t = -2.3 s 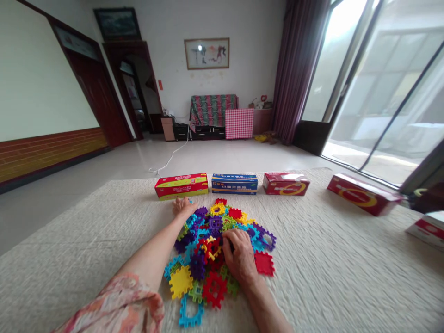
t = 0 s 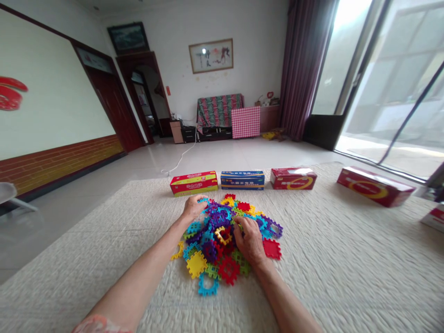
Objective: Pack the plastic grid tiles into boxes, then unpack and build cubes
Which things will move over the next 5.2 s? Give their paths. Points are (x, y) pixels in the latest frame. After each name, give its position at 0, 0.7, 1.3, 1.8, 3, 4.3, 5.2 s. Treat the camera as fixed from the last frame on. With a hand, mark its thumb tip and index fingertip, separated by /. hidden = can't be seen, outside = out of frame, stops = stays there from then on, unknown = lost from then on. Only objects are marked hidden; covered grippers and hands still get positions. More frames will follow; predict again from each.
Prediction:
pile of colorful plastic grid tiles: (227, 237) (227, 237) (228, 240) (223, 246) (223, 243) (225, 242) (231, 237)
solid yellow square tile: (196, 265) (196, 265) (196, 265) (196, 265) (196, 265) (196, 265) (205, 289)
yellow open frame tile: (178, 251) hidden hidden (184, 258) hidden hidden (196, 255)
light blue open frame tile: (208, 284) (208, 284) (208, 284) (208, 284) (216, 264) (218, 267) hidden
light blue window tile: (203, 201) (188, 217) stops
left hand: (205, 204)/(207, 198) (185, 230)/(186, 224) (193, 229)/(197, 222) (194, 225)/(199, 219) (200, 231)/(204, 223) (207, 233)/(210, 222) (234, 252)/(233, 229)
right hand: (236, 225)/(233, 222) (234, 226)/(230, 224) (234, 230)/(230, 228) (228, 244)/(224, 239) (230, 252)/(226, 247) (229, 265)/(226, 247) (267, 226)/(265, 218)

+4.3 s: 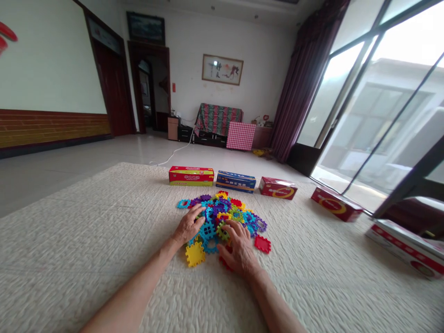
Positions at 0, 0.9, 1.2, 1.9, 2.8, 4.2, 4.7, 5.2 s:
pile of colorful plastic grid tiles: (221, 225) (225, 222) (224, 221) (222, 221) (220, 220) (223, 214) (223, 216) (226, 213)
solid yellow square tile: (195, 253) (196, 261) stops
solid red square tile: (262, 244) (258, 245) (260, 245) (253, 249) hidden hidden hidden hidden
left hand: (203, 217)/(206, 209) (228, 234)/(228, 216) (237, 261)/(243, 238) (220, 233)/(226, 220) (213, 250)/(219, 230) (222, 238)/(228, 227) (224, 238)/(228, 232) (227, 223)/(231, 218)
right hand: (221, 245)/(220, 229) (257, 217)/(256, 211) (260, 219)/(262, 215) (247, 219)/(247, 212) (239, 251)/(242, 226) (240, 260)/(242, 230) (244, 248)/(244, 231) (251, 228)/(251, 217)

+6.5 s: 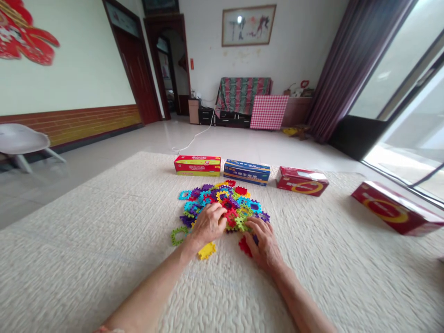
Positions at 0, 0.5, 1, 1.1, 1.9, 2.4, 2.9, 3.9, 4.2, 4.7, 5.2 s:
solid yellow square tile: (207, 251) (207, 251) (216, 241) (225, 237) (268, 242) (295, 241) (320, 239) stops
yellow open frame tile: hidden (204, 223) (209, 220) (215, 220) (257, 230) (311, 227) (308, 221) stops
yellow arched window tile: hidden hidden hidden hidden hidden hidden (222, 196) (222, 196) (222, 197) (221, 197) (242, 216)
left hand: (223, 218)/(227, 213) (199, 222)/(202, 215) (201, 220)/(205, 218) (208, 222)/(211, 218) (258, 233)/(261, 227) (242, 223)/(246, 219) (242, 229)/(245, 224) (227, 211)/(231, 205) (220, 202)/(223, 196) (219, 199)/(221, 191) (239, 211)/(244, 207)
right hand: (248, 233)/(245, 225) (217, 252)/(215, 235) (217, 246)/(213, 239) (224, 243)/(222, 233) (268, 244)/(267, 233) (309, 231)/(323, 220) (247, 233)/(249, 224) (248, 232)/(244, 222) (248, 231)/(244, 224) (244, 235)/(242, 225) (246, 230)/(252, 212)

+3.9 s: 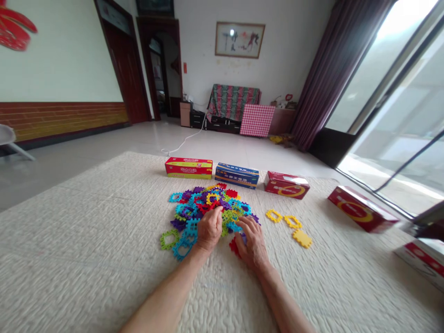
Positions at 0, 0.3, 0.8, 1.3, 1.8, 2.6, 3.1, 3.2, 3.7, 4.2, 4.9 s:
yellow arched window tile: (213, 198) (213, 199) (212, 199) (232, 217) (240, 224) (274, 226) stops
yellow grid tile: hidden hidden hidden hidden hidden hidden hidden hidden hidden (223, 221) (274, 218)
left hand: (219, 213)/(223, 207) (212, 204)/(215, 198) (210, 201)/(212, 193) (230, 213)/(235, 209) (235, 217)/(241, 215) (213, 230)/(223, 218) (206, 223)/(216, 215) (206, 222)/(214, 216) (206, 220)/(213, 217) (207, 220)/(214, 216) (227, 220)/(234, 219)
right hand: (238, 233)/(234, 223) (238, 232)/(234, 225) (234, 236)/(232, 226) (236, 231)/(243, 213) (244, 231)/(238, 219) (232, 234)/(226, 224) (220, 236)/(216, 224) (217, 236)/(216, 223) (215, 235)/(217, 229) (224, 227)/(224, 217) (269, 212)/(274, 208)

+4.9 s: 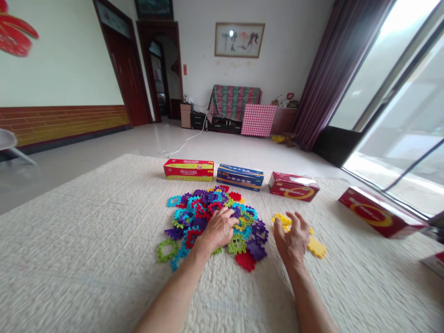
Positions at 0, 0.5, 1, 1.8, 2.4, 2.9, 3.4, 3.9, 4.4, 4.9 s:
yellow grid tile: (235, 226) (235, 222) (242, 220) (284, 227) stops
yellow round-hole frame tile: hidden hidden hidden hidden hidden (214, 192) (218, 192) (220, 193) (237, 213) (274, 211)
left hand: (231, 227)/(238, 225) (230, 218)/(234, 221) (237, 215)/(243, 216) (230, 219)/(228, 218) (215, 196)/(217, 187) (221, 206)/(223, 210) (213, 194)/(218, 193) (216, 202)/(220, 202) (235, 208)/(236, 206) (217, 194)/(221, 192)
right hand: (277, 218)/(282, 213) (245, 226)/(242, 220) (246, 221)/(245, 216) (243, 224)/(245, 214) (241, 227)/(240, 221) (242, 225)/(244, 211) (241, 227)/(239, 220) (242, 227)/(240, 221) (246, 216)/(245, 210) (282, 210)/(278, 208)

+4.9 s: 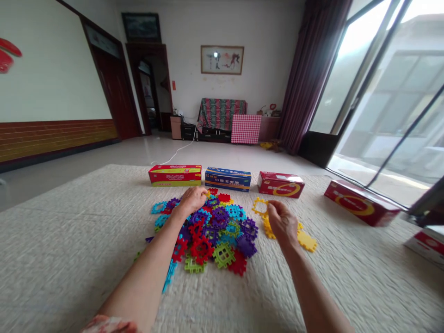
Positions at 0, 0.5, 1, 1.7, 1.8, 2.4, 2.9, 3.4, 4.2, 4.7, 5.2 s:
yellow round-hole frame tile: (261, 206) (271, 218) (271, 218) (271, 218) (271, 218) hidden hidden hidden hidden hidden hidden
yellow lattice tile: (228, 203) (228, 203) (230, 201) (232, 195) (237, 193) (265, 223) (270, 225) (276, 224) stops
yellow toothed tile: (207, 194) (206, 193) (208, 197) (209, 192) (211, 191) (249, 224) (258, 231) (270, 222) stops
left hand: (204, 196)/(209, 194) (202, 196)/(207, 193) (206, 201)/(209, 201) (207, 196)/(208, 199) (207, 193)/(209, 194) (245, 217)/(245, 219) (254, 223)/(256, 226) (227, 220)/(226, 217) (221, 211)/(225, 210) (217, 202)/(221, 201) (215, 205)/(221, 203)
right hand: (269, 205)/(266, 204) (242, 216)/(236, 208) (231, 200)/(232, 203) (235, 196)/(236, 198) (240, 195)/(241, 196) (266, 222)/(264, 223) (269, 227)/(266, 229) (306, 224)/(308, 215) (238, 219)/(239, 210) (239, 212)/(238, 207) (239, 215)/(239, 210)

